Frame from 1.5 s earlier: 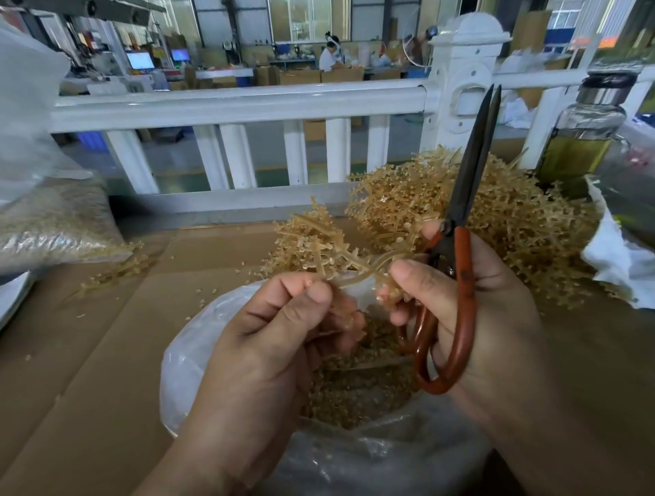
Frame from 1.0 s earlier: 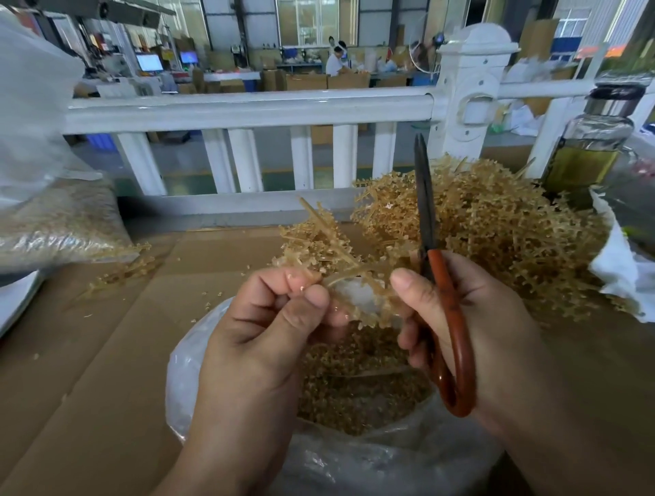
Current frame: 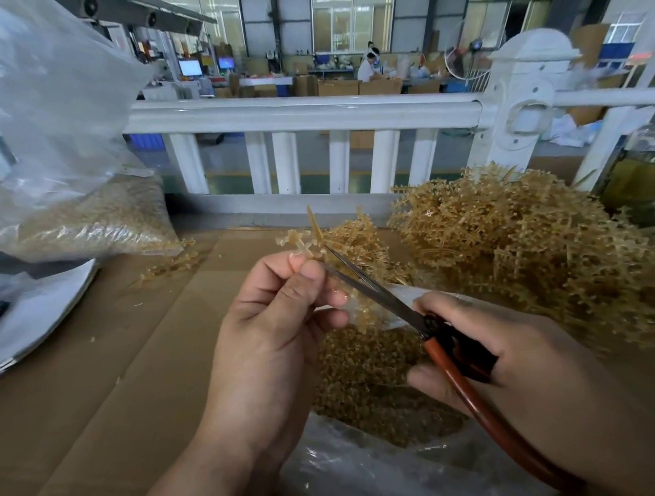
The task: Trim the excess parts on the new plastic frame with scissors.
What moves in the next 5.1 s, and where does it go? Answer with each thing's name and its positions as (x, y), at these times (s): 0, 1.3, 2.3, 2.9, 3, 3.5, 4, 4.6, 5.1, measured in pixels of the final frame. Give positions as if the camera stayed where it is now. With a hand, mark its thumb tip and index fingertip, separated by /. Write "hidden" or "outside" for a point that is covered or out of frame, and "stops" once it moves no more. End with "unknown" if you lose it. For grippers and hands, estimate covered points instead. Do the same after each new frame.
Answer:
red-handled scissors: (430, 330) (423, 333) (424, 334) (419, 333) (419, 333) (418, 337) stops
amber plastic sprue frame: (341, 274) (346, 288) (344, 288) (345, 287) (352, 290) (353, 298) (351, 303) stops
left hand: (320, 271)/(319, 280) (325, 274)/(329, 285) (322, 273)/(325, 286) (326, 269)/(328, 284) (334, 274)/(334, 288) (312, 265)/(322, 284) (307, 275)/(319, 292) stops
right hand: (421, 392)/(403, 306) (405, 381)/(400, 308) (409, 385)/(407, 334) (405, 386)/(400, 315) (404, 381)/(400, 313) (400, 380)/(406, 333) (394, 380)/(404, 335) (398, 382)/(400, 331) (402, 385)/(407, 341)

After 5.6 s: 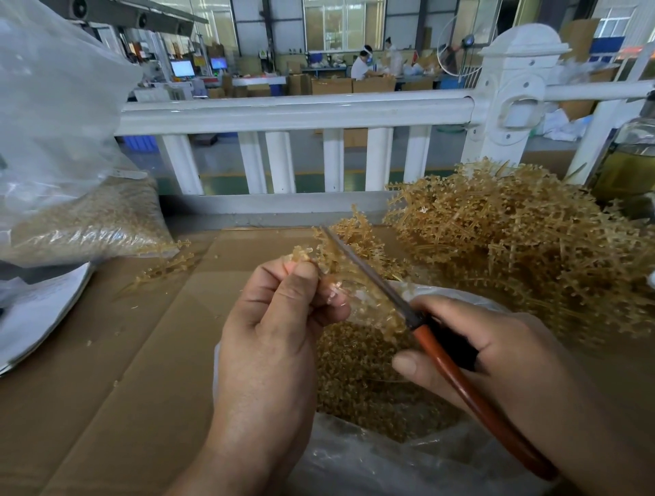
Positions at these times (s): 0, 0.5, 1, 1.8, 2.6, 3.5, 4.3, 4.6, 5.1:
red-handled scissors: (419, 324) (460, 278) (485, 269) (479, 271) (497, 261) (414, 328) (422, 325) (421, 329) (417, 329)
amber plastic sprue frame: (353, 288) (387, 290) (396, 292) (389, 292) (379, 298) (356, 293) (361, 317) (356, 322) (364, 324)
left hand: (306, 268)/(323, 284) (348, 296)/(363, 273) (345, 281)/(351, 269) (356, 280)/(348, 261) (335, 273)/(335, 272) (316, 280)/(314, 275) (319, 275)/(317, 270) (324, 277)/(319, 274) (324, 282)/(323, 280)
right hand: (398, 361)/(401, 323) (412, 316)/(417, 269) (445, 318)/(449, 253) (427, 311)/(445, 249) (460, 283)/(462, 231) (403, 384)/(394, 306) (416, 384)/(400, 304) (410, 378)/(403, 318) (401, 382)/(400, 320)

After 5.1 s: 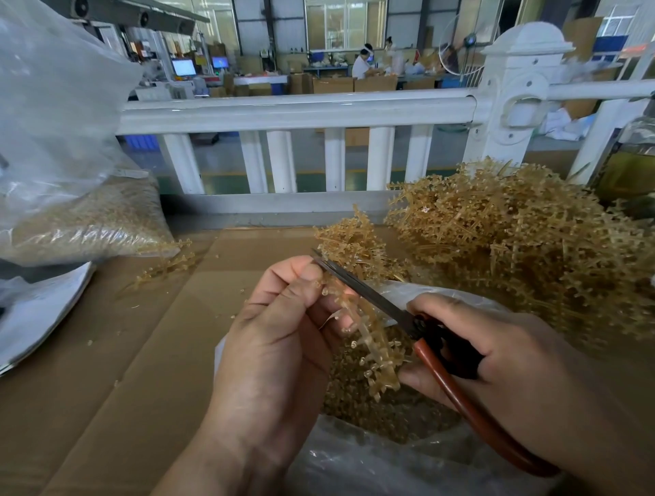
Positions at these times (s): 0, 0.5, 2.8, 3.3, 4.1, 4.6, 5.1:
red-handled scissors: (417, 330) (412, 332) (499, 275) (499, 280) (534, 277) (531, 279) (495, 279)
amber plastic sprue frame: (363, 325) (362, 327) (386, 309) (383, 299) (406, 300) (422, 285) (400, 306)
left hand: (324, 283)/(323, 280) (324, 283)/(324, 274) (296, 243)/(392, 286) (357, 310)/(359, 295) (392, 310)/(371, 283) (443, 329)/(421, 301) (424, 336)/(414, 327)
right hand: (400, 384)/(400, 321) (400, 388)/(397, 330) outside (466, 299)/(450, 263) (453, 298)/(464, 241) (452, 314)/(474, 251) (423, 311)/(446, 258)

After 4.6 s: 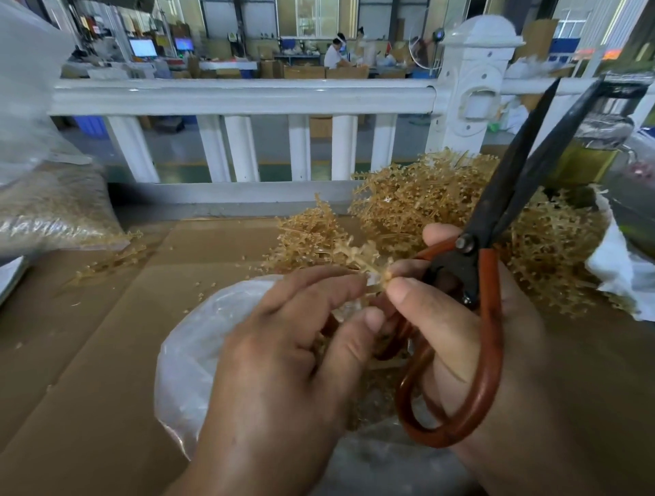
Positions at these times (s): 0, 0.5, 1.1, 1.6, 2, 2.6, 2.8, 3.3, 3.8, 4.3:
red-handled scissors: (468, 262) (435, 262) (379, 300) (364, 319) (365, 315) (371, 313) stops
amber plastic sprue frame: (366, 271) (344, 293) (258, 252) (244, 252) (249, 249) (258, 248) stops
left hand: (386, 315)/(368, 287) (367, 323)/(357, 314) (256, 250)/(245, 266) (236, 241)/(227, 257) (232, 238)/(231, 243) (246, 243)/(236, 242) (246, 241)/(232, 240) (248, 245)/(239, 246) (249, 246)/(242, 249) (246, 248)/(239, 253)
right hand: (394, 299)/(417, 236) (365, 297)/(390, 244) (362, 355)/(352, 265) (344, 378)/(340, 287) (347, 381)/(344, 284) (357, 377)/(349, 302) (354, 375)/(351, 296) (354, 371)/(350, 292) (350, 358)/(356, 301) (352, 363)/(359, 311)

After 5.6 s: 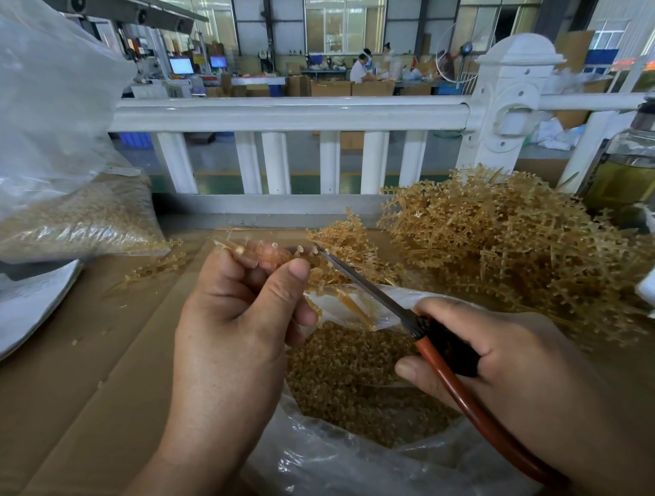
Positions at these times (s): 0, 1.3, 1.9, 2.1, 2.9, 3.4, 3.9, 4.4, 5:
red-handled scissors: (419, 331) (423, 335) (426, 337) stops
amber plastic sprue frame: (311, 266) (316, 278) (316, 286) (319, 287) (319, 294) (317, 296) (315, 301) stops
left hand: (299, 263)/(291, 273) (307, 267)/(295, 270) (308, 269)/(304, 281) (309, 270)/(307, 281) (314, 279)/(315, 283) (310, 280)/(315, 289) (311, 281)/(314, 293) (309, 271)/(316, 284) (313, 279)/(312, 282)
right hand: (404, 375)/(412, 336) (412, 387)/(402, 318) (404, 392)/(402, 324) (411, 385)/(409, 323) (417, 384)/(411, 323) (410, 388)/(407, 328) (409, 386)/(414, 346) (410, 384)/(416, 347) (409, 381)/(418, 351)

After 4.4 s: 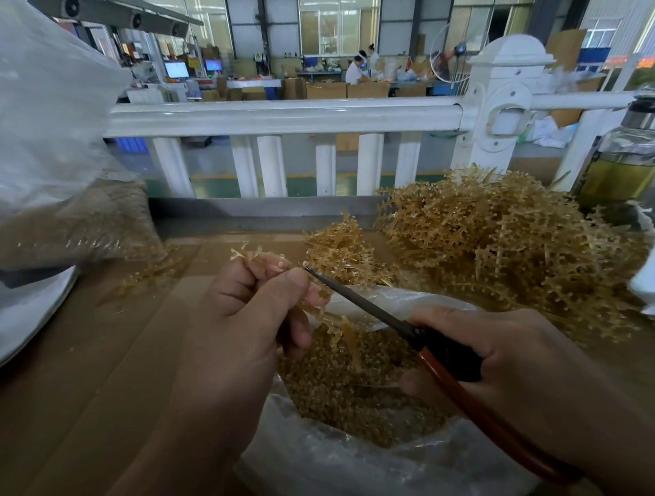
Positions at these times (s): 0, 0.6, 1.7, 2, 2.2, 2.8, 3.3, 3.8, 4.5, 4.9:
amber plastic sprue frame: (308, 304) (309, 306) (313, 310) (315, 310) (315, 309) (325, 317) (329, 318) (331, 321) stops
left hand: (301, 275)/(310, 287) (306, 283)/(305, 285) (305, 289)/(309, 299) (308, 287)/(313, 299) (305, 287)/(313, 299) (310, 280)/(332, 304) (318, 286)/(337, 303) (330, 292)/(338, 308) (321, 289)/(336, 308) (333, 285)/(340, 311)
right hand: (402, 385)/(409, 348) (402, 383)/(412, 352) (402, 390)/(404, 343) (405, 391)/(401, 345) (406, 393)/(407, 350) (403, 396)/(391, 332) (406, 383)/(402, 325) (413, 388)/(401, 325) (411, 380)/(406, 340) (416, 384)/(411, 344)

